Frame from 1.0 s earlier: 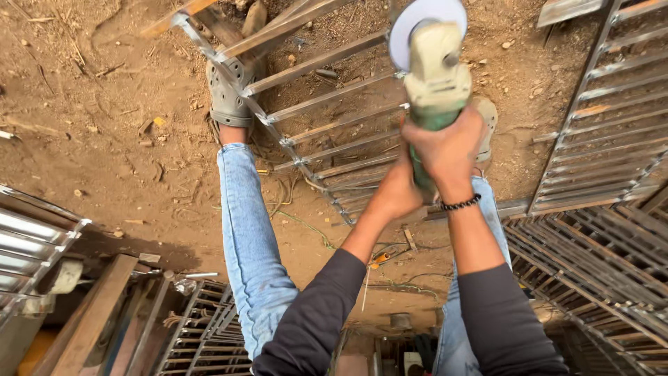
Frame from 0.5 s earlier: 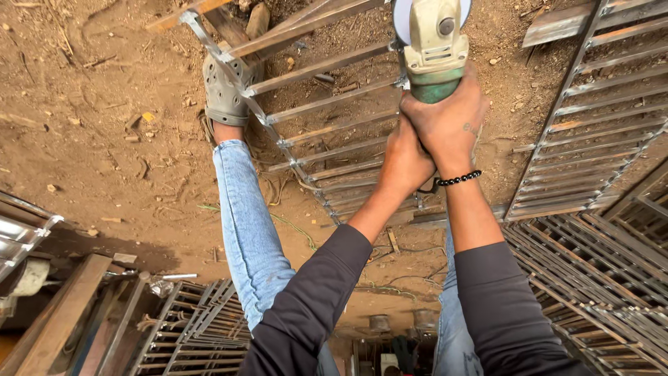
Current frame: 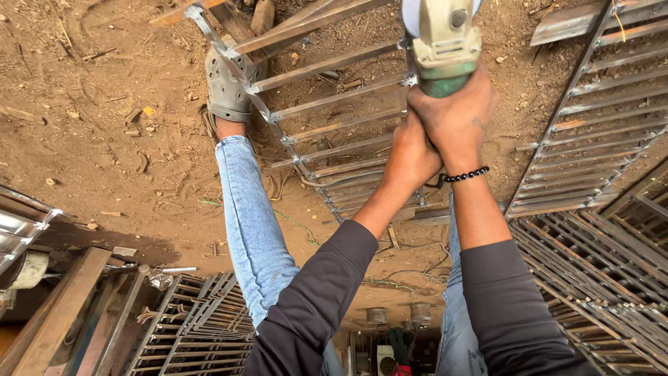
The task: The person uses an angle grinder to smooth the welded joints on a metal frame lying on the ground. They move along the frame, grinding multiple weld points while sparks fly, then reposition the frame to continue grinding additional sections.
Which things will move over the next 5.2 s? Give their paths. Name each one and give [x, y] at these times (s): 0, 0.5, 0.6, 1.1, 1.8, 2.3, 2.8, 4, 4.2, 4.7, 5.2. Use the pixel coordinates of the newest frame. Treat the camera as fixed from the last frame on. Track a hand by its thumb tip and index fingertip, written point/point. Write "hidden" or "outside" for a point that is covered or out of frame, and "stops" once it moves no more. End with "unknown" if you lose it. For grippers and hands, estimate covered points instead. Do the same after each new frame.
green and cream angle grinder: [444, 73] [449, 93] [461, 103] [452, 97] [435, 55] [435, 51] [434, 43] [439, 55] [438, 58] [441, 51] [439, 48]
left hand: [452, 132]/[424, 96] [449, 160]/[422, 120] [442, 188]/[418, 171] [426, 187]/[417, 199] [446, 116]/[408, 74] [450, 112]/[407, 74] [450, 113]/[412, 78] [452, 116]/[414, 73] [449, 116]/[418, 82] [449, 115]/[421, 83] [452, 114]/[408, 76]
right hand: [412, 84]/[449, 54] [417, 105]/[451, 82] [425, 114]/[449, 95] [419, 103]/[454, 87] [402, 68]/[440, 38] [401, 64]/[437, 31] [400, 67]/[440, 32] [404, 65]/[438, 38] [404, 68]/[438, 44] [405, 66]/[431, 50] [407, 68]/[449, 40]

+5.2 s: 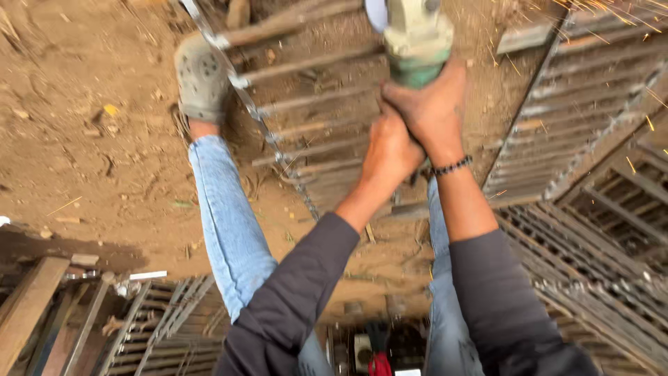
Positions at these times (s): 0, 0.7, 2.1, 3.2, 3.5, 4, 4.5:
green and cream angle grinder: [416, 63] [418, 56] [436, 79] [460, 78] [443, 77] stops
left hand: [430, 124]/[388, 89] [427, 127]/[411, 106] [426, 168]/[406, 112] [419, 168]/[418, 136] [435, 141]/[403, 88] [429, 135]/[404, 88] [429, 141]/[405, 96]
right hand: [387, 82]/[425, 56] [385, 81]/[420, 51] [405, 85]/[446, 58] [427, 83]/[461, 63] [411, 81]/[449, 58] [411, 82]/[449, 57] [413, 81]/[451, 62]

